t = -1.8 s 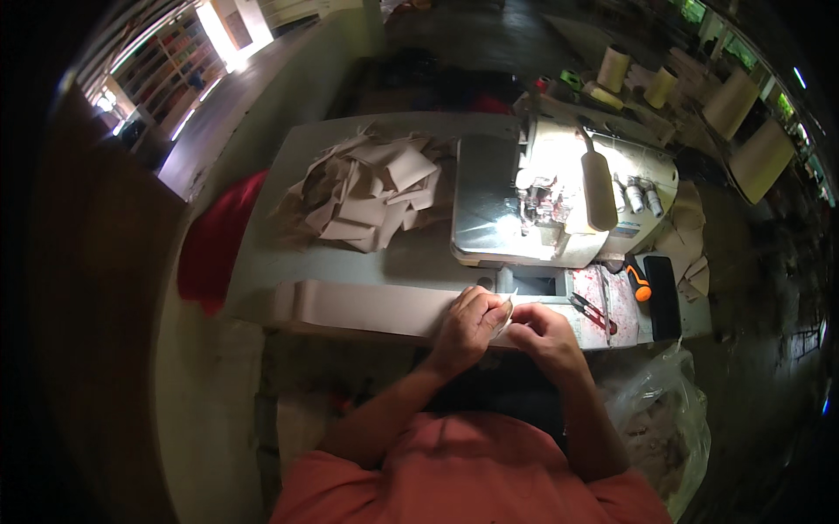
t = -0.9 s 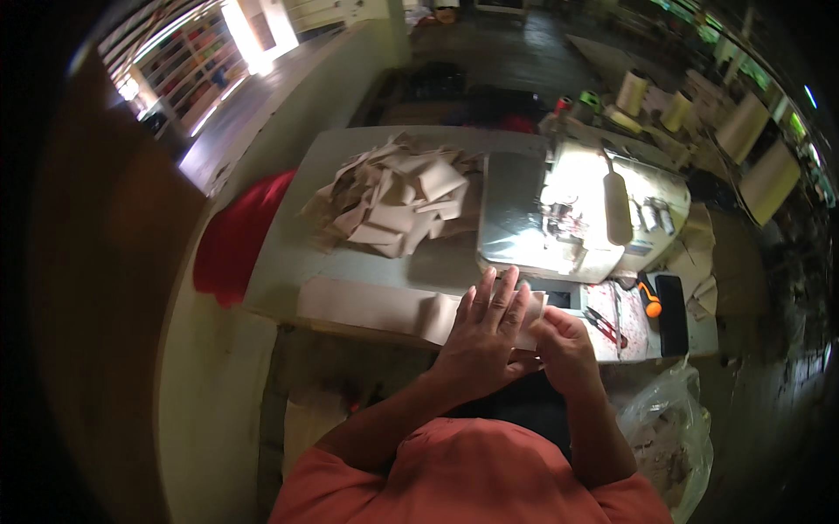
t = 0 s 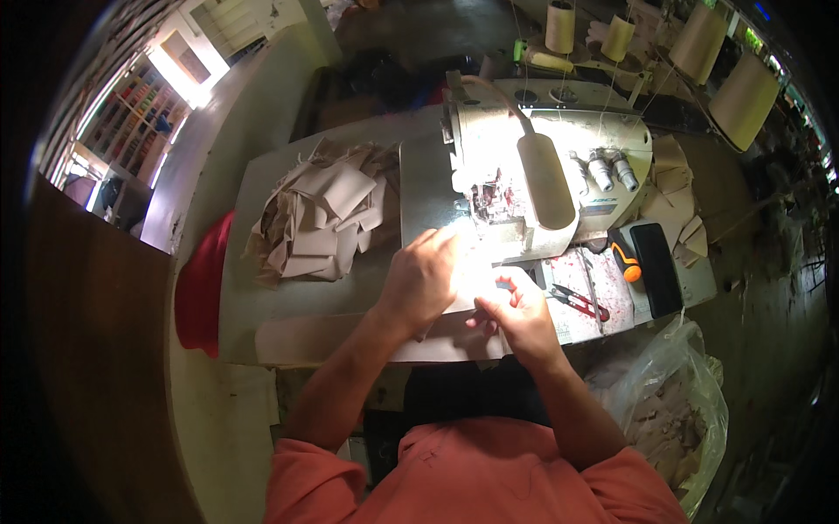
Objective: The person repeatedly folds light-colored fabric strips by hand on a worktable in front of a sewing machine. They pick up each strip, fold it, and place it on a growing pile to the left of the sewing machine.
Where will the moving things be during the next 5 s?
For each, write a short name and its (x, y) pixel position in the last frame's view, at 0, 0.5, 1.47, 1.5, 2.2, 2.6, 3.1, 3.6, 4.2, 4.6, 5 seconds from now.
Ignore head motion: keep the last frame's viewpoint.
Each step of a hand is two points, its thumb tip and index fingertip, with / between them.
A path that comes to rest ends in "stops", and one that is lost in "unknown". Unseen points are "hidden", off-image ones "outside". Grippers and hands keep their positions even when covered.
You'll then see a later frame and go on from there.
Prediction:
beige fabric strip: (472, 275) (462, 260) (406, 152) stops
beige fabric strip: (328, 338) (328, 338) (328, 338) (328, 338) (356, 336) (345, 337) (343, 337) (362, 339) (378, 345) (444, 356) (456, 322)
left hand: (463, 260)/(466, 247) (455, 242)/(459, 227) (487, 335)/(476, 328) (483, 336)/(475, 332) (461, 322)/(456, 326) (442, 328)/(451, 328) (372, 350)/(386, 347) (357, 365)/(394, 357) (477, 364)/(435, 300) (459, 319)/(464, 303) (457, 287)/(453, 288)
right hand: (482, 298)/(482, 281) (480, 277)/(472, 265) (557, 320)/(546, 311) (555, 321)/(544, 313) (484, 321)/(481, 332) (471, 326)/(466, 324) (442, 345)/(463, 336) (460, 314)/(456, 312) (462, 322)/(444, 325) (468, 344)/(465, 331) (476, 335)/(473, 330)

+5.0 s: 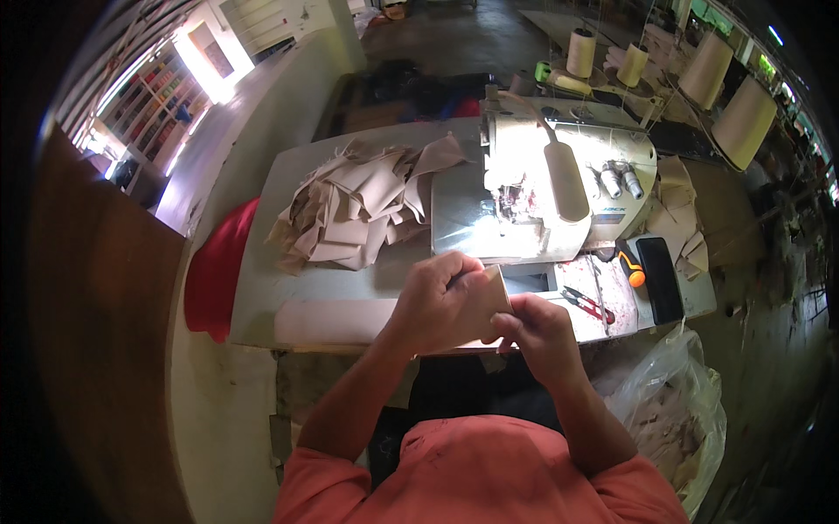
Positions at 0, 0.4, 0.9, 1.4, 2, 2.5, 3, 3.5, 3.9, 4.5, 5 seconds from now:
beige fabric strip: (477, 309) (491, 272) (485, 254) (433, 167) (418, 178) stops
beige fabric strip: (347, 321) (347, 321) (347, 321) (347, 321) (347, 321) (388, 322) (414, 312) (424, 322) (471, 337) (491, 279) (483, 263)
left hand: (482, 274)/(477, 276) (486, 266)/(493, 253) (483, 245)/(487, 229) (466, 173)/(472, 157) (498, 323)/(490, 320) (491, 315)/(487, 313) (295, 315)/(313, 291) (501, 347)/(471, 288) (487, 302)/(482, 304) (490, 260)/(489, 253) (479, 248)/(485, 233)
right hand: (496, 320)/(493, 316) (502, 292)/(502, 283) (504, 270)/(495, 259) (546, 299)/(537, 289) (539, 319)/(532, 317) (532, 315)/(527, 314) (514, 304)/(507, 294) (498, 310)/(483, 310) (496, 327)/(493, 330) (507, 292)/(506, 280) (500, 270)/(495, 258)

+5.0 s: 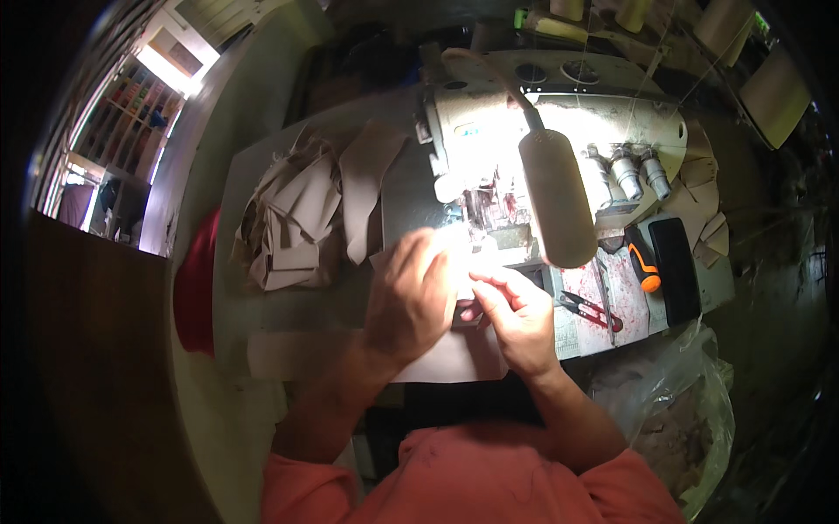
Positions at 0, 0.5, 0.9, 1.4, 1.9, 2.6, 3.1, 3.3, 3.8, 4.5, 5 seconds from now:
beige fabric strip: (459, 272) (407, 145) (311, 203) stops
beige fabric strip: (426, 358) (426, 358) (426, 358) (355, 349) (345, 349) (361, 369) (433, 388) (446, 368) (468, 287) (440, 247) (393, 148)
left hand: (447, 266)/(453, 248) (416, 150)/(427, 125) (254, 224)/(249, 201) (474, 338)/(469, 337) (460, 334)/(459, 332) (257, 350)/(270, 315) (451, 367)/(464, 337) (452, 340)/(448, 337) (470, 267)/(467, 253) (453, 277)/(458, 253) (431, 166)/(432, 149)
right hand: (478, 289)/(471, 271) (533, 323)/(523, 311) (553, 340)/(542, 328) (527, 345)/(521, 336) (505, 344)/(502, 338) (480, 336)/(468, 334) (460, 388)/(451, 369) (466, 385)/(464, 350) (479, 308)/(484, 275) (481, 285)/(472, 269) (530, 325)/(518, 314)

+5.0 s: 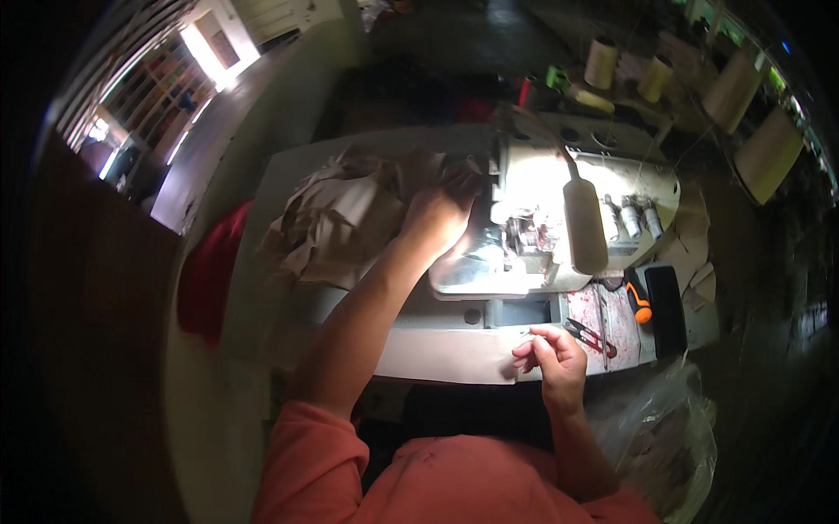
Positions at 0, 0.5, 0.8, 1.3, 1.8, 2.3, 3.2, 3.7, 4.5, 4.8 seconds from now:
beige fabric strip: (446, 177) (386, 192) (386, 192) (386, 192) (386, 192) (386, 192) (386, 192) hidden hidden hidden
beige fabric strip: (419, 355) (419, 355) (380, 350) (395, 346) (418, 370) (477, 372) (485, 286) (450, 176) (356, 200) (356, 200)
left hand: (473, 198)/(477, 185) (467, 342)/(462, 331) (493, 351)/(489, 350) (269, 337)/(291, 309) (503, 404)/(480, 334) (487, 347)/(485, 341) (486, 282)/(489, 269) (467, 200)/(481, 188) (499, 357)/(490, 350) (496, 351)/(489, 348)
right hand: (539, 341)/(530, 331) (553, 353)/(545, 342) (563, 357)/(556, 347) (534, 343)/(521, 338) (500, 367)/(487, 362) (499, 381)/(496, 372) (503, 305)/(498, 291) (546, 341)/(538, 329) (563, 357)/(554, 347) (547, 352)/(538, 342)

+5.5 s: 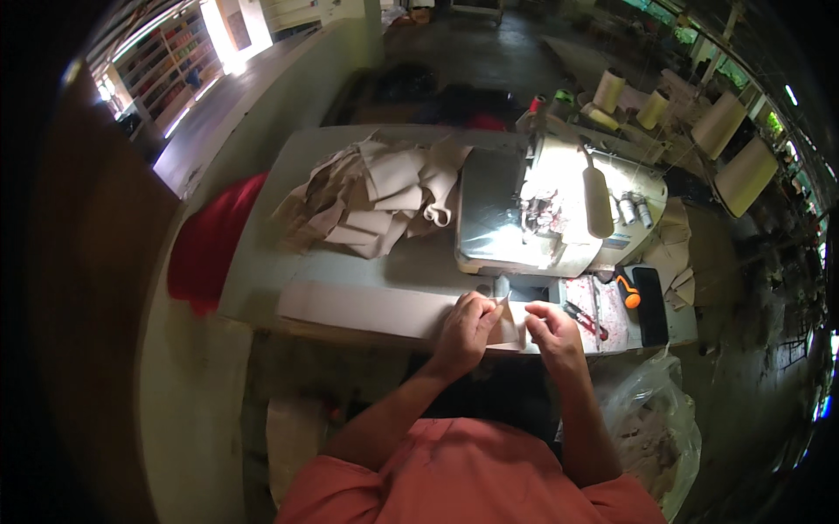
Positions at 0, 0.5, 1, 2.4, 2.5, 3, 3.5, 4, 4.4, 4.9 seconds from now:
beige fabric strip: (387, 310) (399, 302) (450, 313) (504, 260) (504, 256) (474, 178) (408, 185) (398, 187) stops
left hand: (493, 312)/(488, 314) (260, 287)/(278, 263) (520, 358)/(500, 276) (507, 250)/(510, 237) (501, 243)/(505, 229) (490, 201)/(500, 191) (403, 199)/(390, 175) (503, 325)/(500, 322) (491, 367)/(491, 359) (471, 335)/(464, 284)
right hand: (525, 320)/(526, 323) (542, 302)/(535, 301) (513, 323)/(506, 318) (520, 278)/(513, 269) (519, 276)/(513, 265) (547, 308)/(541, 299) (540, 316)/(534, 312) (554, 315)/(547, 310) (521, 308)/(517, 308) (512, 309)/(495, 310)

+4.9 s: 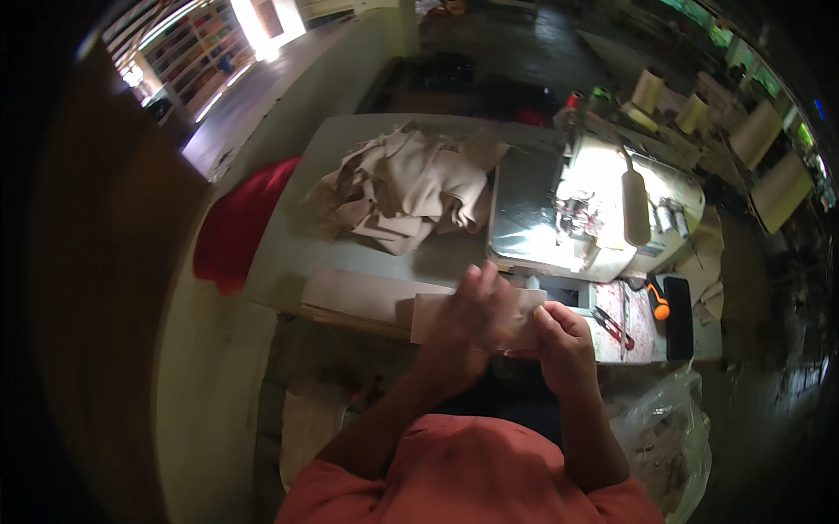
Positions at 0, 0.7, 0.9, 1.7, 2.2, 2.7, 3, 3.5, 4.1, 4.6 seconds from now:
beige fabric strip: (452, 318) (520, 328) (533, 291) (536, 248) (482, 171) (469, 171) stops
beige fabric strip: (361, 296) (361, 296) (361, 296) (361, 296) (361, 296) (361, 296) (409, 301) (409, 301) (434, 305) (499, 337)
left hand: (501, 335)/(499, 282) (539, 298)/(531, 297) (541, 262)/(536, 257) (527, 256)/(539, 239) (497, 148)/(497, 145) (535, 326)/(529, 320) (524, 315)/(517, 317) (511, 307)/(506, 312) (347, 263)/(357, 235) (539, 321)/(537, 295)
right hand: (545, 313)/(528, 311) (546, 339)/(538, 333) (552, 300)/(543, 300) (554, 278)/(547, 266) (584, 328)/(576, 321) (593, 335)/(586, 326) (536, 325)/(538, 324) (539, 322)/(547, 315) (553, 307)/(541, 307) (540, 338)/(534, 335)

